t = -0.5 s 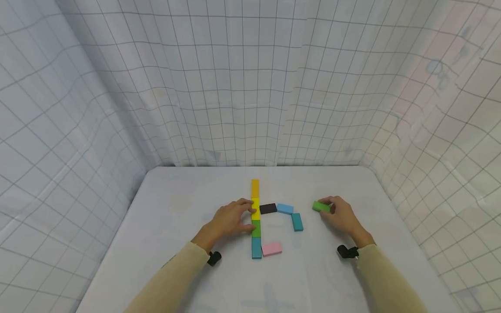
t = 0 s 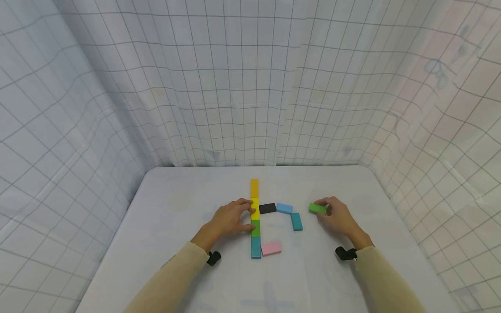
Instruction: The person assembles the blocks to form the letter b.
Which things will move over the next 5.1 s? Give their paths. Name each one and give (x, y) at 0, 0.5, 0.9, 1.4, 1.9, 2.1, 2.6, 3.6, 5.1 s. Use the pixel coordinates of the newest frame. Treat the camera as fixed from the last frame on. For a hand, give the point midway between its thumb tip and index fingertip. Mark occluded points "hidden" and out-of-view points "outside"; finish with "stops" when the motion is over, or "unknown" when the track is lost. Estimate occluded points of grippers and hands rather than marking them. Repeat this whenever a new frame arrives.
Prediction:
green block: (318, 209) (315, 210) (313, 211) (308, 213) (304, 219) (301, 222) (296, 228) (290, 239) (289, 240)
right hand: (309, 209) (306, 210) (304, 211) (300, 215) (295, 220) (292, 223) (288, 229) (281, 240) (282, 225)

